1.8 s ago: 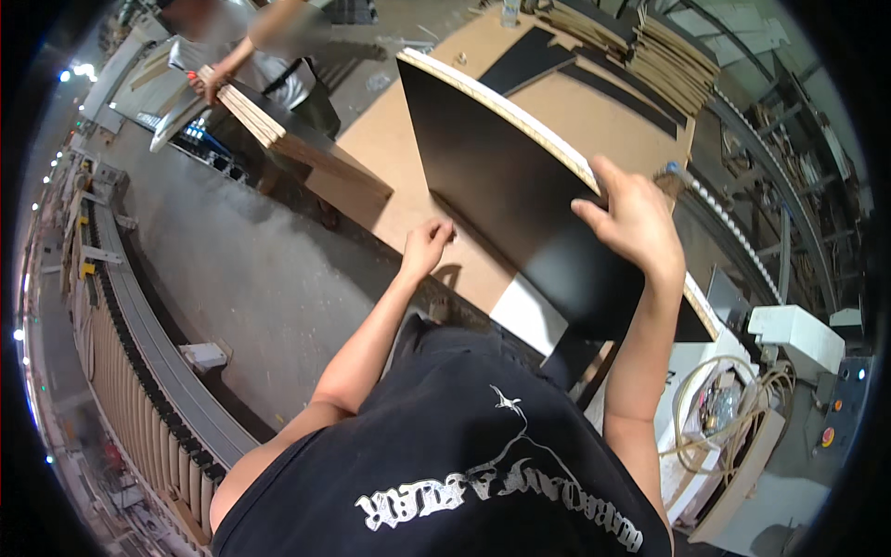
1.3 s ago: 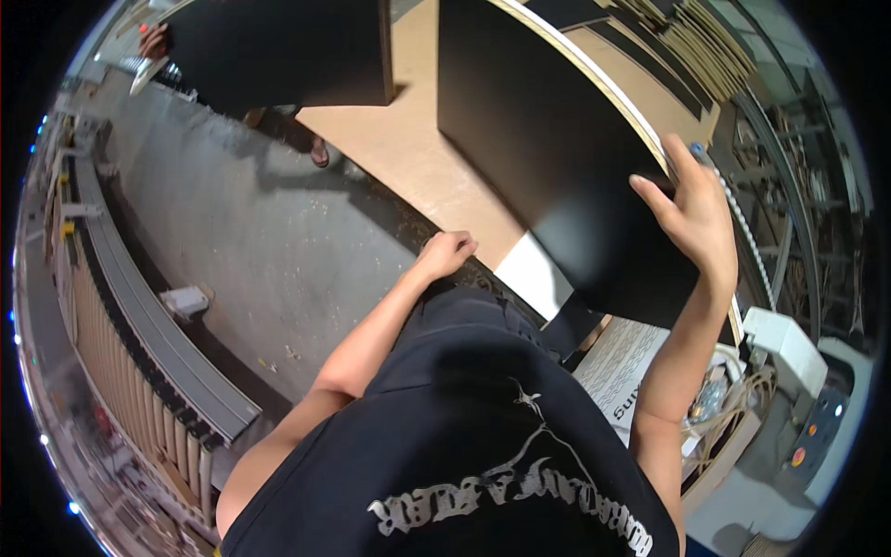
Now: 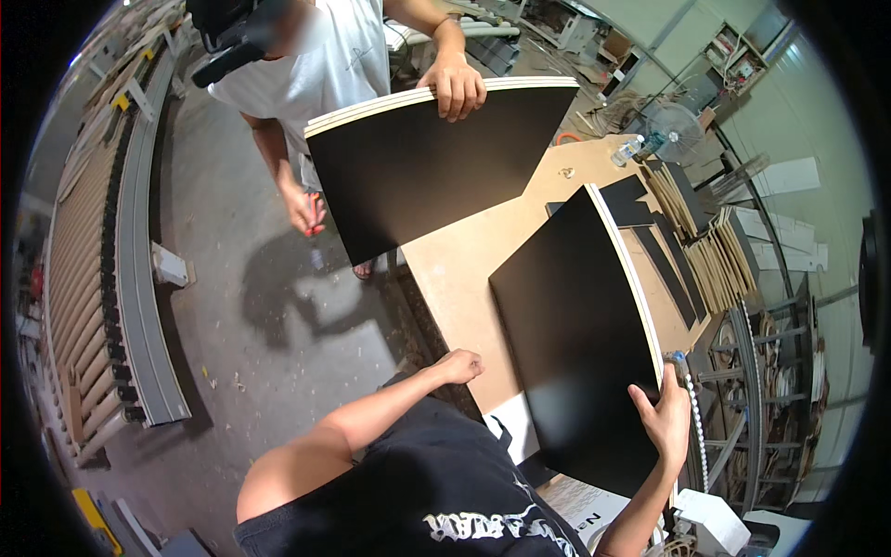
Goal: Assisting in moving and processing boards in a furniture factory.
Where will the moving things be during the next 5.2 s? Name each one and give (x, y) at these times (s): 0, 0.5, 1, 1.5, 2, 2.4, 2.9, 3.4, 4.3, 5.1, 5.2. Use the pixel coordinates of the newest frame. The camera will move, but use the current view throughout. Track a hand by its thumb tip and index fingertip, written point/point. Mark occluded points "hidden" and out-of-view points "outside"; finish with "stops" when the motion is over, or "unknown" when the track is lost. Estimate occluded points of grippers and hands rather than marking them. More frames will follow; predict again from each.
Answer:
black panel stack with white edge: (578, 341) (581, 346) (580, 348) (579, 349) (580, 348) (580, 346) (581, 352) (581, 354) (627, 364) (596, 254) (597, 253)
bundle of black chipboard panels: (432, 167) (432, 167) (432, 167) (432, 167) (432, 167) (432, 167) (432, 167) (432, 167) (432, 167) (547, 236) (550, 238)
left hand: (482, 369)/(476, 370) (485, 377)/(480, 375) (477, 378)/(471, 378) (472, 376)/(468, 376) (473, 377)/(469, 377) (476, 376)/(471, 376) (479, 379)/(475, 379) (467, 376)/(461, 377) (455, 336)/(456, 306) (575, 396)/(592, 374) (572, 400)/(591, 378)
right hand: (636, 389)/(662, 379) (642, 387)/(659, 372) (643, 382)/(665, 364) (642, 382)/(663, 364) (645, 381)/(665, 365) (644, 382)/(665, 361) (640, 381)/(658, 364) (641, 384)/(659, 365) (654, 344)/(668, 331) (594, 249)/(608, 262) (605, 247)/(609, 262)

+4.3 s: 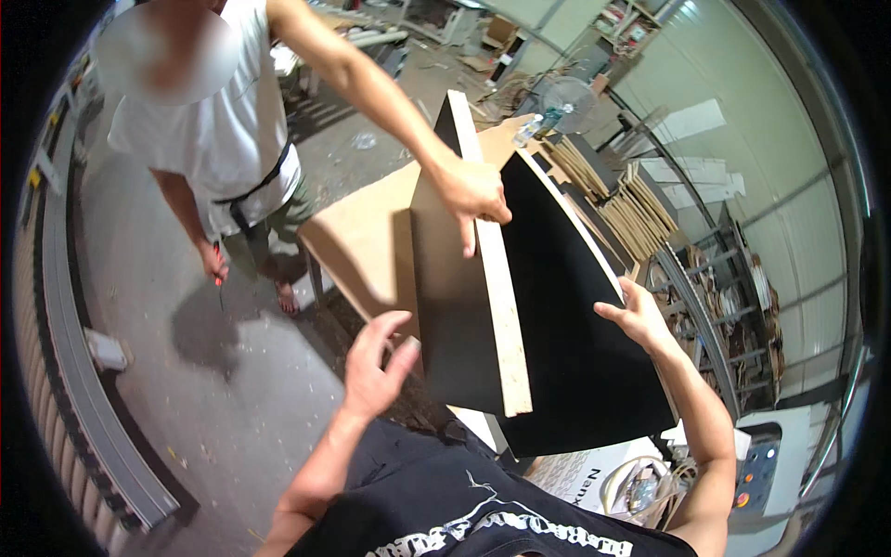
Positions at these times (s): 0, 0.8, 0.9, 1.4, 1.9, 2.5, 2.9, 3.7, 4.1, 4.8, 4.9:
black panel stack with white edge: (578, 327) (521, 237) (522, 236) (533, 257) (540, 281) (522, 228) (493, 228) (501, 236) (539, 284) (514, 239) (514, 239)
bundle of black chipboard panels: (466, 272) (473, 237) (475, 239) (496, 256) (500, 272) (497, 225) (474, 215) (490, 229) (506, 287) (491, 245) (494, 241)
left hand: (413, 351)/(404, 322) (545, 371)/(553, 347) (543, 374)/(553, 350) (538, 347)/(546, 325) (536, 349)/(545, 333) (540, 300)/(549, 277) (524, 242)/(532, 230) (509, 228)/(516, 222) (529, 215)/(530, 217) (512, 214)/(517, 211) (523, 231)/(529, 226)
right hand: (597, 302)/(606, 287) (519, 232)/(534, 241) (529, 229)/(535, 241) (537, 263)/(519, 269) (549, 338)/(527, 331) (572, 393)/(557, 376) (558, 443)/(554, 435) (560, 416)/(554, 404) (565, 400)/(559, 385) (562, 397)/(559, 382) (565, 418)/(563, 400)

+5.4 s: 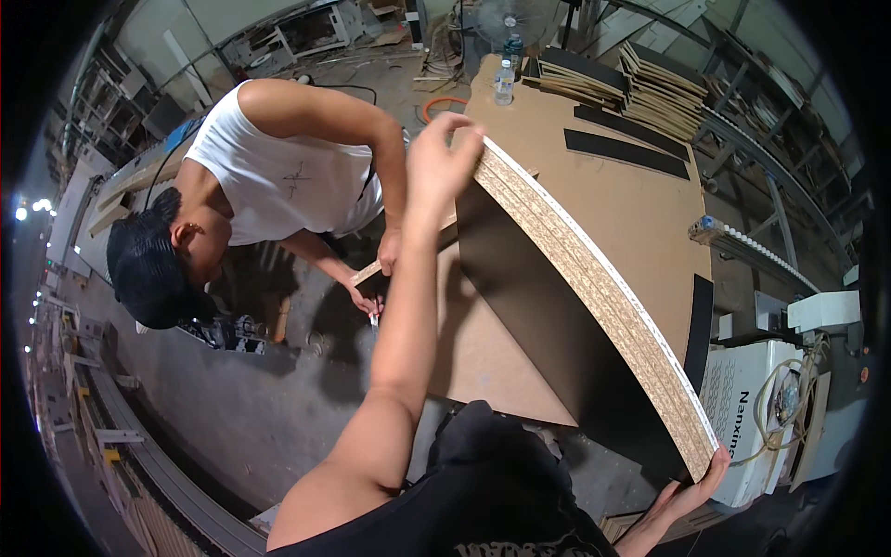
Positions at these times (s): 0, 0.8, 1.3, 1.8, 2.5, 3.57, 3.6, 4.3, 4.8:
black panel stack with white edge: (592, 295) (599, 300) (628, 341) (618, 336) (612, 308) (570, 295) (567, 298) (570, 308) (571, 309)
bundle of black chipboard panels: (568, 309) (576, 311) (610, 357) (601, 348) (592, 320) (558, 302) (556, 305) (559, 316) (561, 319)
left hand: (486, 135)/(477, 132) (487, 128)/(475, 138) (450, 106)/(443, 124) (442, 106)/(441, 120) (492, 119)/(474, 132) (508, 125)/(492, 134) (506, 125)/(492, 134) (502, 122)/(492, 130) (505, 122)/(497, 126)
right hand: (722, 453)/(718, 441) (723, 462)/(719, 449) (727, 449)/(721, 435) (715, 439)/(711, 432) (724, 439)/(719, 436) (660, 388)/(691, 357) (658, 387)/(690, 354) (661, 386)/(692, 351) (666, 378)/(692, 350)

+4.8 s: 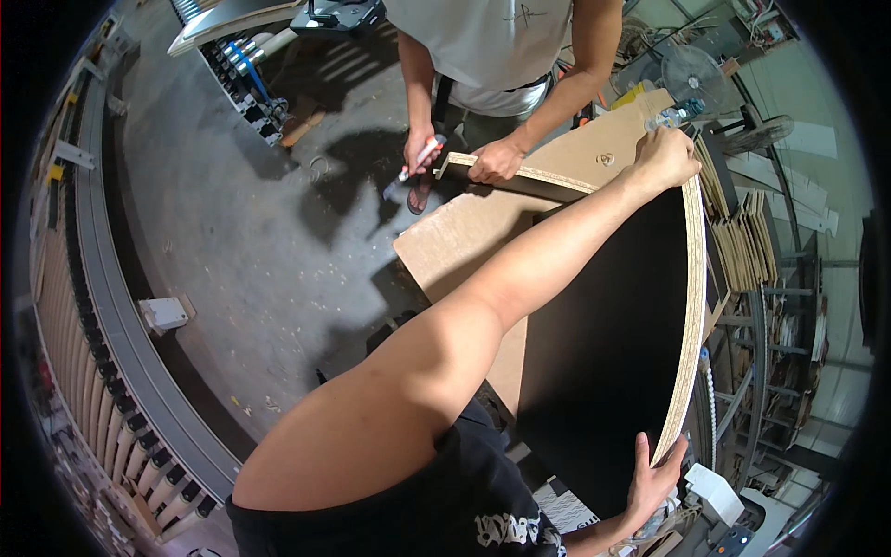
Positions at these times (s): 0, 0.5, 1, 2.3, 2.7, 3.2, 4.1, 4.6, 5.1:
left hand: (696, 170)/(685, 165) (695, 169)/(684, 163) (695, 168)/(685, 163) (697, 169)/(687, 165) (673, 175)/(661, 169) (559, 296)/(555, 289) (500, 340)/(495, 334) stops

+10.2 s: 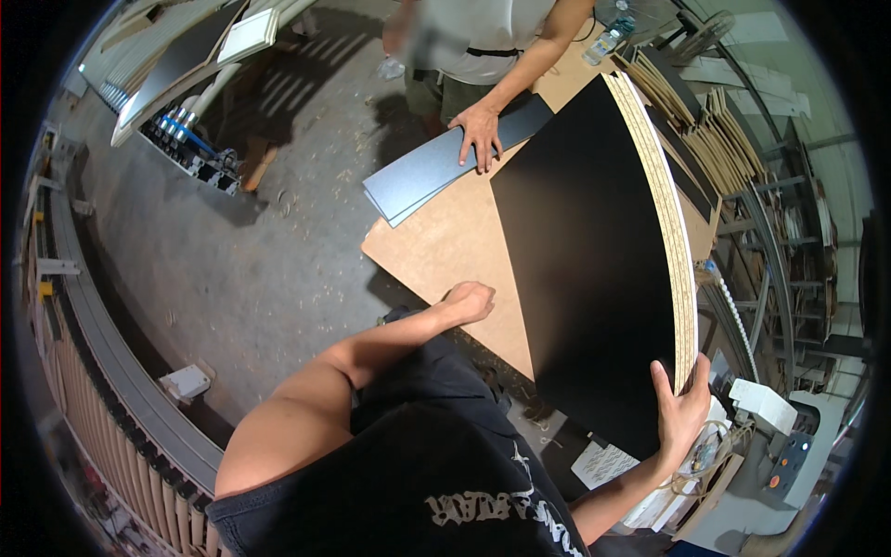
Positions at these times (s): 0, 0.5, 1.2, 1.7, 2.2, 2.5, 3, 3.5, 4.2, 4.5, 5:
black panel stack with white edge: (604, 258) (612, 263) (623, 264) (622, 262) (628, 283) (637, 313) (642, 328) (630, 322) (621, 315) (582, 332) (534, 329)
bundle of black chipboard panels: (593, 263) (600, 267) (610, 266) (607, 262) (614, 285) (623, 313) (629, 328) (617, 322) (611, 315) (575, 331) (528, 328)
pair of narrow black boards: (457, 157) (457, 157) (472, 177) (448, 196) (501, 241) (537, 311) (537, 327) (539, 336) (521, 338) (523, 332) (574, 384)
left hand: (493, 304)/(486, 301) (482, 275)/(479, 273) (438, 190)/(404, 177) (400, 187)/(376, 201) (436, 238)/(453, 245) (491, 275)/(517, 275) (496, 287)/(514, 288) (486, 282)/(506, 285) (464, 287)/(475, 299) (446, 281)/(438, 289) (494, 320)/(465, 315)
right hand: (661, 366)/(690, 357) (656, 368)/(688, 359) (657, 369)/(688, 362) (657, 368)/(689, 356) (656, 366)/(687, 357) (657, 358)/(687, 352) (653, 359)/(683, 351) (662, 354)/(692, 344) (673, 341)/(681, 339) (630, 379)/(629, 376) (568, 384)/(566, 381)

